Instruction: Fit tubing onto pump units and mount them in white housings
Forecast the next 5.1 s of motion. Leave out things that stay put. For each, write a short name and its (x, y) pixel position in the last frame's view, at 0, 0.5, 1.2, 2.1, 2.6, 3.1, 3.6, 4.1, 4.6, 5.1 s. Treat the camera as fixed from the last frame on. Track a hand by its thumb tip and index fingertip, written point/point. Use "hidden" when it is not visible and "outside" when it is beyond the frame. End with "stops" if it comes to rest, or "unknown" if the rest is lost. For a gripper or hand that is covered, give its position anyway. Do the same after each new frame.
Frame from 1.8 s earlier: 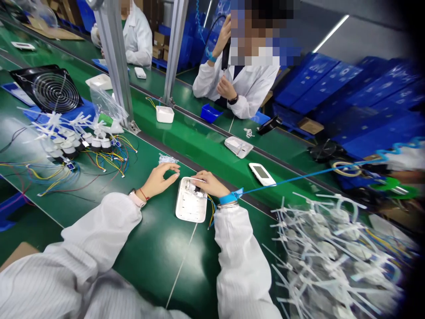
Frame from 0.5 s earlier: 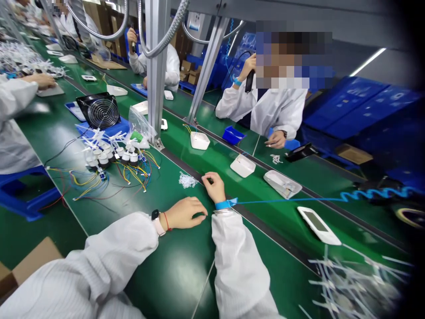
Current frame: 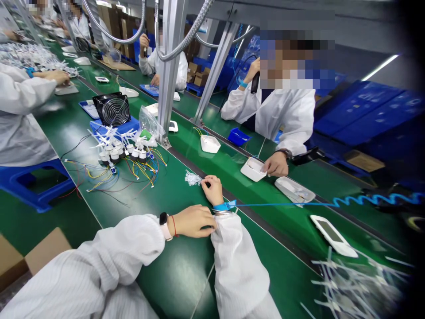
pump unit with tubing and wires: hidden hidden (103, 155) (93, 166) (75, 209) (220, 261) (220, 252) stops
left hand: (213, 232)/(214, 232) (185, 204)/(188, 204) (105, 148)/(99, 144) (86, 156)/(83, 156) (72, 201)/(46, 180) (231, 245)/(233, 239) (227, 229)/(228, 228) (226, 227)/(226, 228) (228, 228)/(232, 228) (229, 227)/(231, 227)
right hand: (202, 182)/(201, 184) (202, 182)/(201, 183) (204, 183)/(203, 185) (208, 198)/(207, 199) (208, 198)/(207, 199) (240, 218)/(237, 220) (231, 225)/(230, 227) (228, 225)/(227, 227) (231, 225)/(231, 227) (238, 224)/(231, 227)

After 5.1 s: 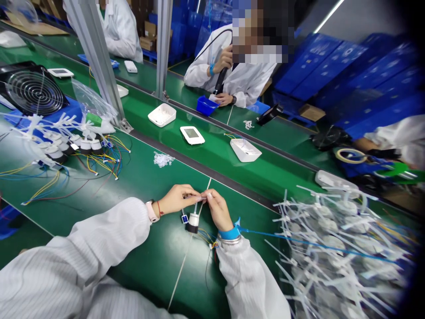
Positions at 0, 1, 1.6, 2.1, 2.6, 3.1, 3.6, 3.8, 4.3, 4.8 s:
white plastic housing: (162, 115) (162, 115) (182, 134) (198, 177) (199, 204) stops
pump unit with tubing and wires: (193, 222) (183, 215) (184, 215) (183, 221) (141, 256) (183, 222) (219, 191) (206, 188) (204, 187) (197, 185)
left hand: (200, 198)/(203, 198) (183, 198)/(188, 198) (183, 199)/(184, 196) (181, 217)/(174, 210) (153, 270)/(152, 265) (188, 219)/(189, 213) (198, 185)/(195, 182) (194, 183)/(191, 183) (193, 189)/(193, 186) (189, 188)/(188, 186)
right hand: (208, 193)/(203, 198) (173, 138)/(173, 131) (193, 141)/(196, 140) (208, 185)/(208, 177) (195, 225)/(194, 203) (189, 232)/(173, 227) (238, 200)/(232, 188) (219, 193)/(220, 186) (218, 193)/(219, 185) (204, 191)/(205, 186)

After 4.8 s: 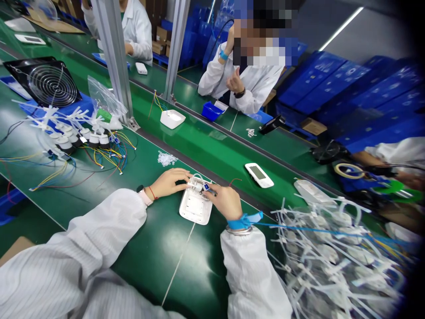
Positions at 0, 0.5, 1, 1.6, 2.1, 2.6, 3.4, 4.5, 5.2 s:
white plastic housing: (196, 204) (193, 205) (193, 205) (193, 204) (195, 203) (195, 203) (195, 202) (196, 200) (201, 165)
pump unit with tubing and wires: (198, 186) (195, 188) (193, 187) (195, 187) (199, 189) (200, 189) (200, 189) (199, 186) (196, 155)
left hand: (191, 187)/(190, 185) (190, 187)/(190, 186) (189, 196)/(190, 186) (189, 195)/(193, 187) (190, 195)/(192, 187) (189, 195)/(193, 186) (189, 195)/(191, 187) (189, 192)/(189, 187) (195, 154)/(194, 152)
right hand: (205, 192)/(206, 187) (194, 190)/(192, 188) (190, 193)/(188, 194) (198, 191)/(195, 192) (208, 191)/(208, 189) (211, 198)/(207, 199) (209, 199)/(204, 201) (208, 203)/(211, 209) (230, 190)/(222, 187)

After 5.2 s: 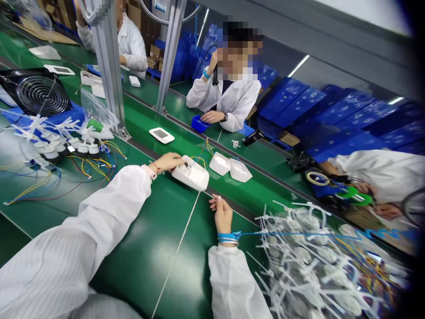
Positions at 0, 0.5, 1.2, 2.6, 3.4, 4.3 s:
white plastic housing: (191, 175) (198, 150) (207, 117) stops
pump unit with tubing and wires: hidden hidden (38, 151) (12, 154) (179, 247) (183, 223)
right hand: (217, 198)/(210, 195) (212, 198)/(208, 197) (167, 171)/(166, 173) (166, 175)/(165, 177) (201, 199)/(197, 199) (192, 203)/(190, 205)

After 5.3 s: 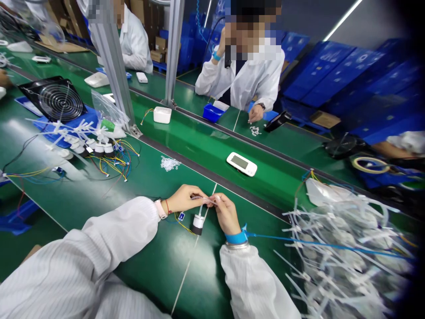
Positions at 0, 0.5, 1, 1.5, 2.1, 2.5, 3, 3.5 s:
right hand: (216, 196)/(210, 200) (212, 196)/(209, 199) (213, 195)/(211, 194) (216, 195)/(215, 204) (217, 197)/(215, 200) (220, 197)/(217, 205) (205, 202)/(206, 210) (206, 202)/(207, 201)

